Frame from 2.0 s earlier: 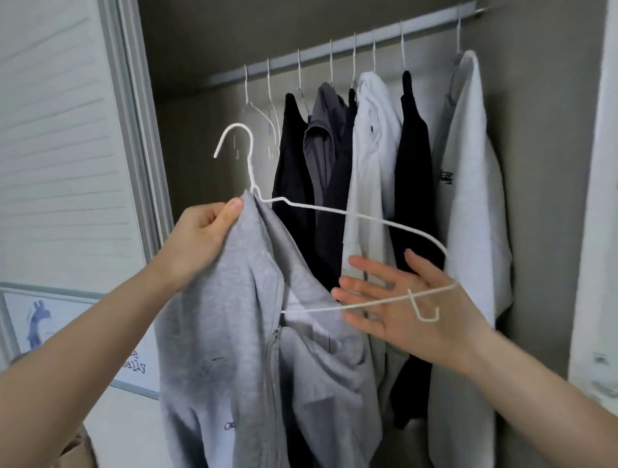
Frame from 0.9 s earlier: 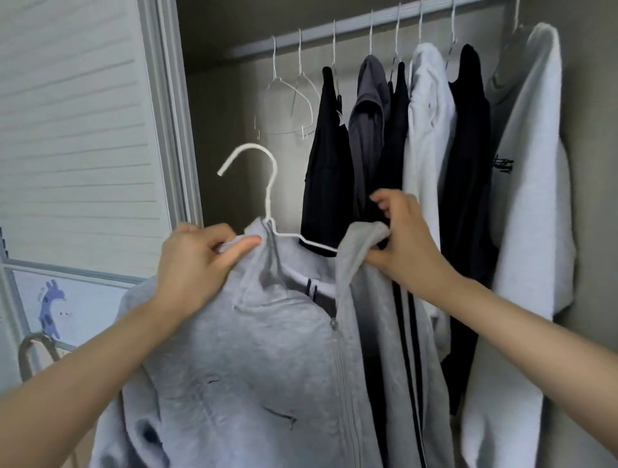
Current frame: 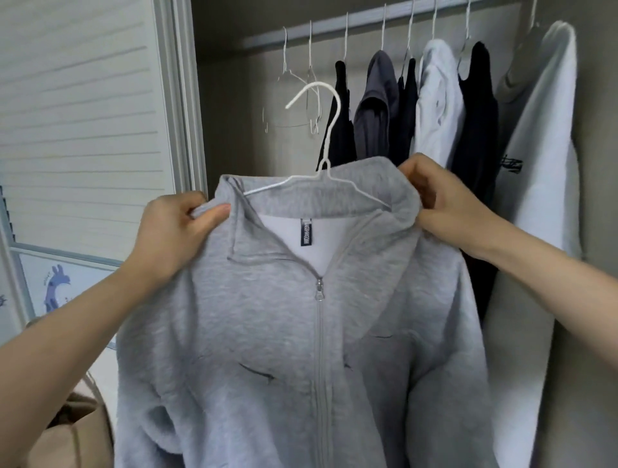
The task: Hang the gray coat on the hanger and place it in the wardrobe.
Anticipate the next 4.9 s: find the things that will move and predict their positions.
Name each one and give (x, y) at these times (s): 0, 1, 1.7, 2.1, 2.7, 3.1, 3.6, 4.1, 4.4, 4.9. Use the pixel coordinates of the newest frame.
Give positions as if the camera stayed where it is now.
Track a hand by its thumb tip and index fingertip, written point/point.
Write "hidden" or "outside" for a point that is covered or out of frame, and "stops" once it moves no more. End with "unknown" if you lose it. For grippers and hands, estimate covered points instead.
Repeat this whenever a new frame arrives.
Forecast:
gray zip jacket with striped sleeves: (309, 333) (314, 318) (319, 239) (334, 223) (316, 205) (306, 185) (311, 162) (305, 173) (296, 183) (268, 235)
white wire hanger: (323, 176) (330, 179) (318, 96) (340, 72) (335, 38) (331, 15) (326, 28) (320, 53) stops
left hand: (224, 203)/(190, 228) (232, 212)/(231, 218) (290, 199)/(270, 155) (354, 221)/(337, 177) (281, 217)/(288, 223) (270, 200)/(273, 206) (282, 177)/(278, 179) (278, 194)/(276, 196) (279, 205)/(270, 193) (254, 274)/(251, 263)
right hand: (388, 217)/(391, 193) (388, 224)/(381, 228) (337, 117)/(350, 119) (344, 100)/(364, 93) (336, 75)/(346, 74) (330, 48)/(337, 54) (328, 57)/(337, 53) (312, 79)/(321, 77) (291, 111)/(307, 80) (272, 186)/(273, 171)

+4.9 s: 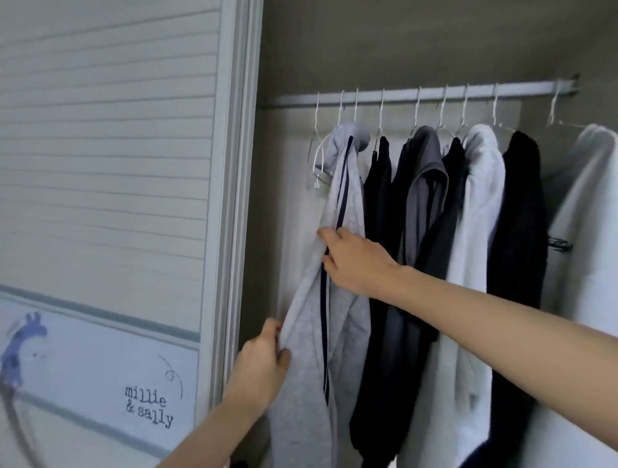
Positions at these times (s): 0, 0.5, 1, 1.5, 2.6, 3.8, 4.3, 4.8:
gray zip jacket with striped sleeves: (323, 309) outside stops
left hand: (288, 348)/(285, 334) outside unknown
right hand: (322, 251)/(321, 233) (311, 457)/(300, 410) unknown

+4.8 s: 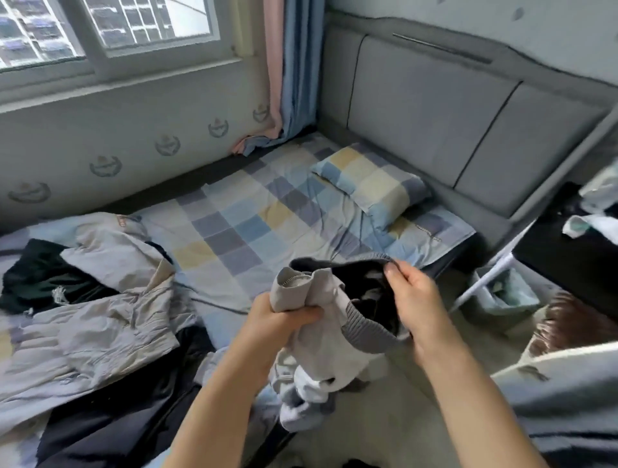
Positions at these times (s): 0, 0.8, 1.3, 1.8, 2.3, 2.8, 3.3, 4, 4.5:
two-tone gray coat with knit sleeves: (328, 333) outside outside outside hidden hidden hidden hidden hidden
left hand: (324, 318)/(316, 301) outside outside outside outside unknown
right hand: (384, 263)/(371, 264) outside outside unknown

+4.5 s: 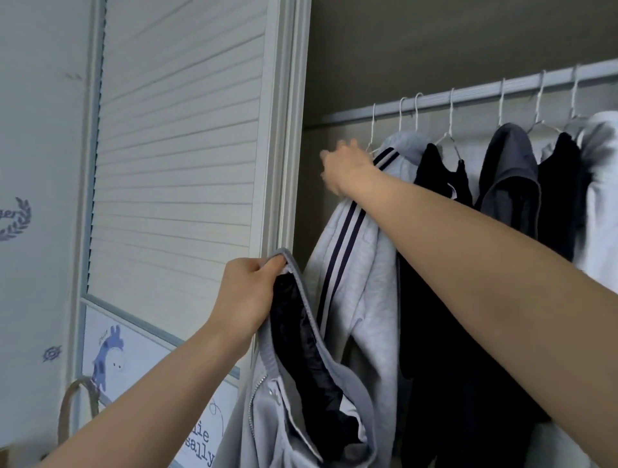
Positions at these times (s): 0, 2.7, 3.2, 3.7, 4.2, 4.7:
two-tone gray coat with knit sleeves: (299, 396) outside outside outside outside outside
white wire hanger: (400, 130) (446, 164) (549, 181) (525, 415) (541, 377) (529, 421)
left hand: (283, 256)/(282, 268) (277, 352)/(282, 343) (227, 364)/(203, 384) (337, 412)/(299, 460) (275, 383)/(237, 438) outside/(409, 445)
right hand: (334, 174)/(335, 155) (535, 167)/(492, 177) unknown

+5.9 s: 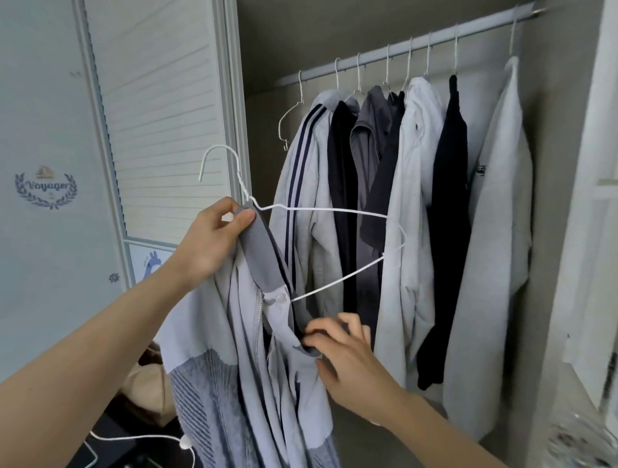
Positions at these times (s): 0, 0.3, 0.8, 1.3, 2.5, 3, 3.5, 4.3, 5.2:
two-tone gray coat with knit sleeves: (251, 347) (235, 360) (253, 361) (251, 374) (338, 350) (342, 339) (356, 328) (398, 283) (343, 214)
white wire hanger: (253, 205) (233, 222) (213, 240) (221, 272) (334, 221) (335, 208) (362, 188) (365, 135) (311, 103)
left hand: (253, 208)/(245, 225) (229, 223)/(222, 241) (211, 247)/(221, 258) (218, 285)/(215, 297) (335, 229)/(337, 232) (330, 211)/(337, 209) (300, 219)/(301, 225) (322, 169)/(317, 188) (281, 136)/(288, 153)
right hand: (316, 359)/(302, 342) (330, 394)/(328, 393) (377, 319)/(375, 312) (386, 324)/(382, 319) (378, 236)/(384, 241) (409, 225)/(408, 230) (425, 197)/(436, 218) (439, 154)/(427, 167) (347, 117)/(342, 131)

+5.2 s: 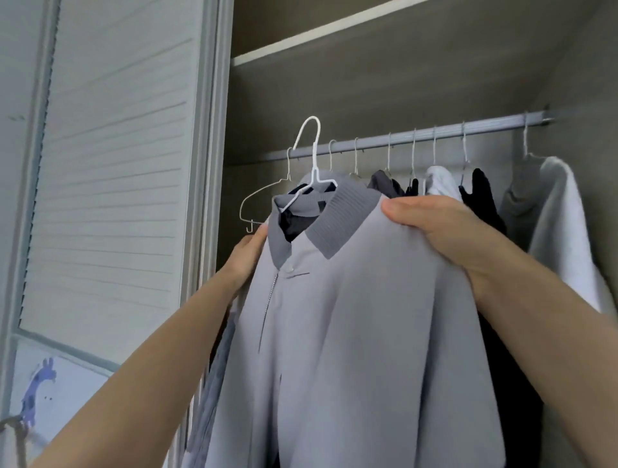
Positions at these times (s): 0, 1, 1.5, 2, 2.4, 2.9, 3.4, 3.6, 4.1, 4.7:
two-tone gray coat with knit sleeves: (352, 338) (329, 307) (264, 299) (278, 296) (269, 302) (277, 300) (283, 272) (283, 273) (287, 293) (256, 316)
white wire hanger: (315, 180) (315, 179) (300, 172) (298, 165) (293, 185) (317, 179) (322, 160) (315, 165) (309, 173) (309, 173)
left hand: (269, 216)/(274, 236) (281, 257)/(281, 267) unknown
right hand: (377, 204)/(367, 223) (330, 186)/(339, 196) (272, 195)/(273, 196) (259, 196)/(271, 189) (258, 210)/(266, 204) (282, 204)/(295, 197) (277, 179)/(298, 175) (289, 184)/(299, 180) (267, 229)/(275, 215) (256, 313)/(263, 280)

